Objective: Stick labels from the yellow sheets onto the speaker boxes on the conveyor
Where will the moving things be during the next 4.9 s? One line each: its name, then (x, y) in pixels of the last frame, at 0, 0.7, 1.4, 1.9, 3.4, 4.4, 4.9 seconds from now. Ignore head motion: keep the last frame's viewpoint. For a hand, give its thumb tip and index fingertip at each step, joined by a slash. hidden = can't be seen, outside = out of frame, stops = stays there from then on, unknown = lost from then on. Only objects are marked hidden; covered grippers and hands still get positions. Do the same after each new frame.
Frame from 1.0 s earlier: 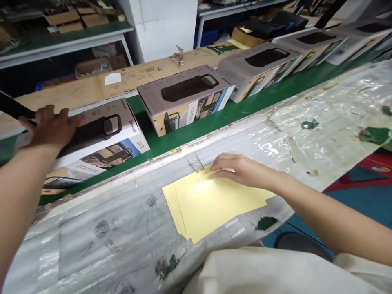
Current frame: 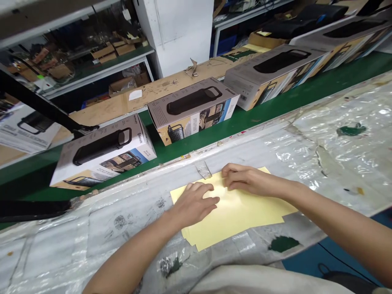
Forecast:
speaker box: (103, 154) (94, 159) (88, 161) (85, 162) (80, 162) (80, 162) hidden
speaker box: (193, 109) (193, 109) (193, 109) (193, 109) (193, 109) (172, 117) (172, 120)
left hand: (217, 207)/(219, 202) (138, 135)/(128, 128) (133, 137)/(121, 128) (130, 138)/(131, 134) (229, 221)/(224, 206) (173, 130)/(168, 122) (170, 131)/(166, 120)
right hand: (228, 185)/(228, 191) (131, 127)/(134, 120) unknown

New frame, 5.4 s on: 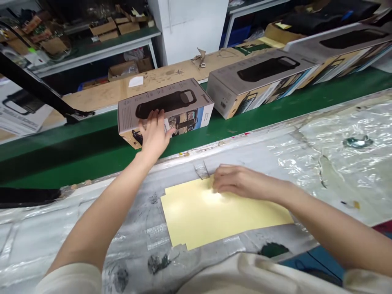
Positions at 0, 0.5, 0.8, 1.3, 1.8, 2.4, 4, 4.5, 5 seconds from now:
speaker box: (165, 112) (161, 115) (161, 115) (161, 115) (165, 118) (162, 119) (129, 129) stops
clear round sticker: hidden hidden hidden (175, 148) (103, 115) hidden hidden hidden hidden
left hand: (173, 131)/(169, 115) (212, 210)/(212, 195) (213, 211)/(212, 195) (167, 172)/(169, 175) (118, 128)/(118, 118) (113, 129)/(112, 122) (215, 239)/(212, 216) unknown
right hand: (214, 184)/(212, 190) (222, 191)/(218, 198) (225, 195)/(219, 200) (173, 152)/(184, 151) (101, 120)/(101, 113) (112, 123)/(107, 128) unknown

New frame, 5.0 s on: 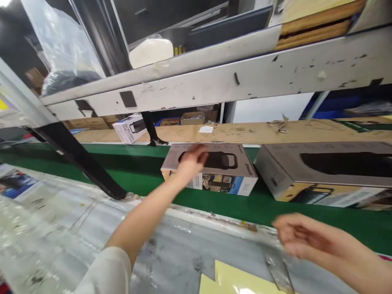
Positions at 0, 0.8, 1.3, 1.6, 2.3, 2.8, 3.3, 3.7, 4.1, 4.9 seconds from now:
speaker box: (209, 167) (205, 169) (198, 167) (192, 162) (190, 163) (190, 163) (190, 163) (184, 163) (169, 162) (165, 163)
clear round sticker: hidden hidden hidden hidden hidden hidden outside (331, 269) (213, 153) hidden
left hand: (217, 165)/(218, 158) (192, 144)/(192, 147) (194, 144)/(195, 142) (197, 141)/(189, 143) outside outside outside (232, 158)/(220, 145) (208, 159)/(201, 147) (204, 160)/(196, 148)

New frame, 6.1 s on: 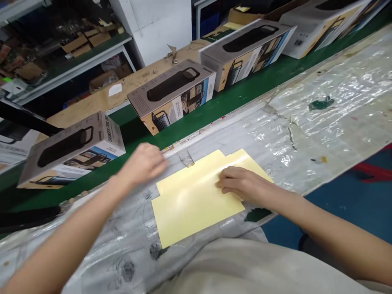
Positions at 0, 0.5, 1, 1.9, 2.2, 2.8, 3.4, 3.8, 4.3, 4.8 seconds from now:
speaker box: (173, 95) (173, 95) (173, 95) (165, 97) (164, 101) (158, 99) (155, 104) (155, 104) (155, 104) (160, 106)
yellow label sheet: (196, 205) (196, 205) (196, 205) (196, 205) (196, 205) (195, 206) (192, 192) stops
clear round sticker: hidden hidden hidden hidden hidden hidden hidden hidden (216, 169) (104, 115)
left hand: (166, 162)/(162, 166) (208, 202)/(210, 192) (202, 183)/(201, 182) (165, 113)/(162, 101) (164, 115)/(163, 99) (170, 124)/(169, 104) (203, 187)/(206, 174) (204, 188)/(206, 175) (207, 191)/(208, 178) (116, 122)/(115, 119)
right hand: (222, 183)/(218, 190) (227, 185)/(219, 193) (216, 155)/(222, 158) (171, 107)/(161, 93) (163, 101)/(162, 94) (220, 190)/(213, 189) (221, 187)/(217, 191) (225, 190)/(216, 190) (218, 166)/(224, 170) (105, 118)/(107, 108)

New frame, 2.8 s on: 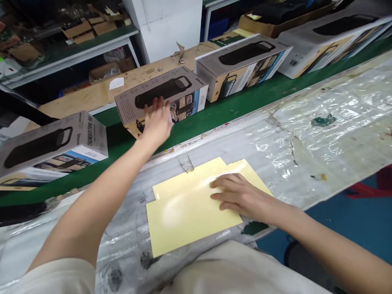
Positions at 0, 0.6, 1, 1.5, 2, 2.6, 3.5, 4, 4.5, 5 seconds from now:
speaker box: (162, 100) (159, 104) (159, 104) (159, 104) (163, 106) (158, 106) (138, 117) stops
yellow label sheet: (193, 215) (191, 200) (191, 200) (191, 200) (191, 200) (191, 200) (190, 203) (170, 216) hidden hidden
clear round sticker: hidden hidden hidden (219, 179) (103, 111) (104, 112) hidden hidden hidden hidden
left hand: (173, 126)/(173, 106) (202, 195)/(206, 182) (203, 196)/(206, 182) (205, 200)/(208, 186) (116, 119)/(114, 116) (115, 123)/(112, 116) (152, 193)/(150, 188) (126, 211)/(121, 212) unknown
right hand: (220, 200)/(212, 198) (220, 197)/(216, 200) (225, 201)/(215, 200) (221, 177)/(227, 181) (104, 114)/(107, 104) (107, 114)/(102, 114) (176, 149)/(170, 137) (221, 182)/(217, 169) (209, 185)/(206, 170) (213, 193)/(215, 171)

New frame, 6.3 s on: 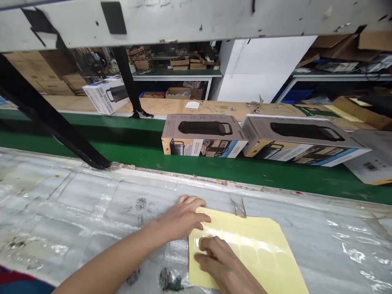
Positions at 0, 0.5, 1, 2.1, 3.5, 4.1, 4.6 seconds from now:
speaker box: (204, 136) (204, 136) (199, 144) (191, 147) (189, 144) (189, 144) (171, 143)
clear round sticker: (198, 243) (237, 248) (219, 135) hidden hidden hidden hidden
clear round sticker: hidden hidden hidden hidden hidden (238, 231) (224, 132)
left hand: (203, 226)/(210, 224) (213, 167)/(222, 157) (198, 140)/(198, 134) (181, 122)/(182, 124) (200, 229)/(208, 225) (204, 219)/(215, 228) (214, 137)/(202, 126)
right hand: (204, 258)/(197, 264) (232, 231)/(236, 243) (218, 138)/(216, 131) (185, 128)/(184, 118) (217, 240)/(212, 247) (243, 230)/(248, 234) (222, 129)/(232, 127)

